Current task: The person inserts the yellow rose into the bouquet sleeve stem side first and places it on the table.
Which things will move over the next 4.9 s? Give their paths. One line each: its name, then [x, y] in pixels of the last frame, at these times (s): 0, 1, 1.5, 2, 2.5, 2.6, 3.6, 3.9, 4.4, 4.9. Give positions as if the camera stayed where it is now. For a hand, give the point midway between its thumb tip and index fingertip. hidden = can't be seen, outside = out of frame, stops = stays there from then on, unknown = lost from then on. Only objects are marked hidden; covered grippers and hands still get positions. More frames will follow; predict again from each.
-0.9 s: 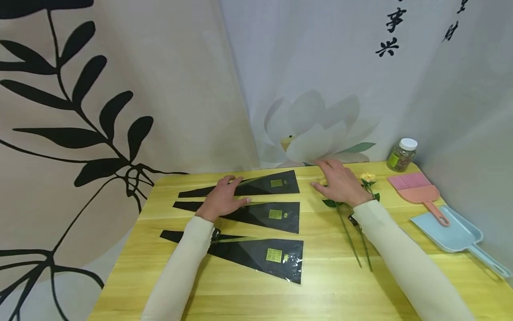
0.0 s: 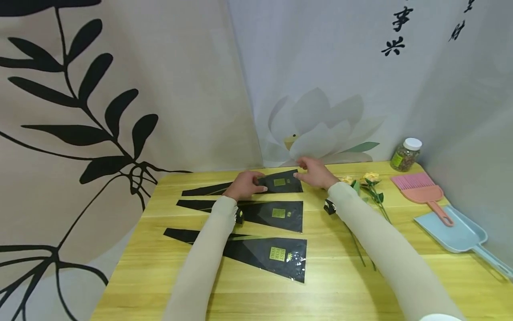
left hand: [261, 182] [267, 184] [267, 184] [267, 184] [271, 180] [273, 179] [284, 172] [284, 174] stops
right hand: [290, 169] [287, 174] [293, 170] [293, 177] [293, 175] [293, 175] [285, 178] [289, 178] [291, 178] [293, 179]

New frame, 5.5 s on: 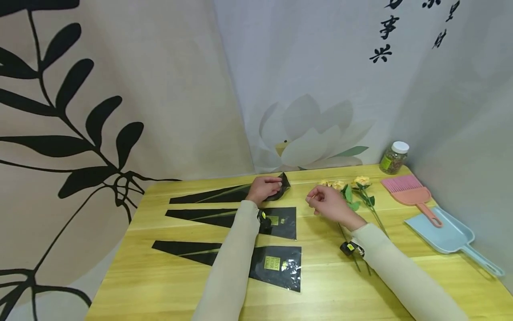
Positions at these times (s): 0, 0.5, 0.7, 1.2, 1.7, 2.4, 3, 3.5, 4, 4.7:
yellow rose: [333, 210] [333, 210] [333, 210] [333, 210] [338, 214] [336, 207] [338, 178] [339, 160] [337, 153] [325, 160]
right hand: [302, 199] [327, 209] [333, 217] [333, 233] [334, 234] [331, 221] [328, 197] [323, 179] [314, 166] [303, 171]

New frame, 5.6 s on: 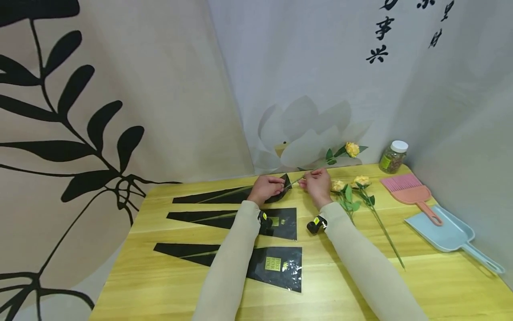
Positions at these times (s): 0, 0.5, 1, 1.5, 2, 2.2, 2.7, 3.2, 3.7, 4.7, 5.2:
yellow rose: [326, 161] [319, 164] [312, 168] [308, 168] [311, 170] [309, 172] [303, 174] [302, 174] [301, 175] [294, 177] [294, 178]
left hand: [280, 183] [279, 180] [282, 175] [280, 175] [281, 175] stops
right hand: [303, 173] [297, 174] [291, 178] [293, 173] [297, 175] [295, 176] [290, 179] [295, 174] [296, 176] [287, 178] [287, 181]

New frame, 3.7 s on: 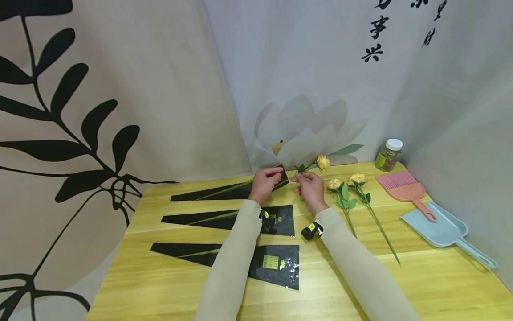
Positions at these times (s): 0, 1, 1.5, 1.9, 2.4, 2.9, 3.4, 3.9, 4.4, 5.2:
yellow rose: [298, 174] [291, 176] [291, 176] [290, 176] [290, 177] [287, 176] stops
right hand: [293, 174] [284, 177] [284, 179] [296, 172] [298, 172] [291, 172] [286, 176] [282, 176] [281, 179] [295, 168]

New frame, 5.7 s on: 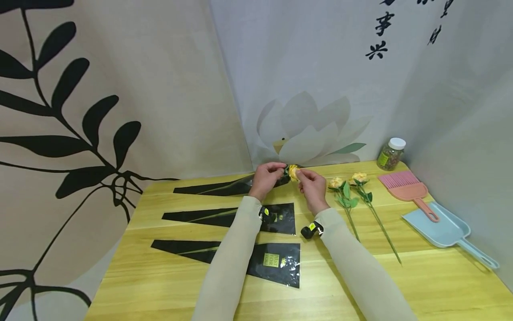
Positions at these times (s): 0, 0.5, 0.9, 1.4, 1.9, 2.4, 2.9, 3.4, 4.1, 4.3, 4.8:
yellow rose: [285, 175] [286, 176] [285, 178] [280, 182] [280, 184] [273, 183] [266, 183] [259, 182] stops
left hand: [280, 167] [281, 168] [281, 168] [282, 169] [283, 169] [282, 169] [281, 166] [247, 175] [237, 183] stops
right hand: [292, 169] [286, 172] [284, 174] [280, 177] [276, 180] [280, 176] [285, 173] [285, 172] [288, 170] [288, 171] [292, 174]

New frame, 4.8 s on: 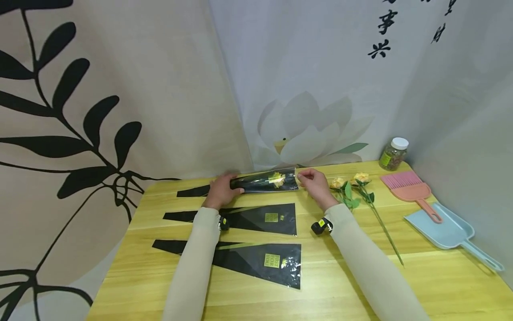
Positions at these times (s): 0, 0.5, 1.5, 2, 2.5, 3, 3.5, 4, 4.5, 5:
left hand: [236, 181] [246, 193] [254, 217] [254, 216] [254, 215] [254, 215] [273, 208] [278, 207] stops
right hand: [293, 174] [293, 184] [284, 204] [284, 206] [288, 215] [288, 212] [287, 211] [287, 211] [281, 212] [289, 211]

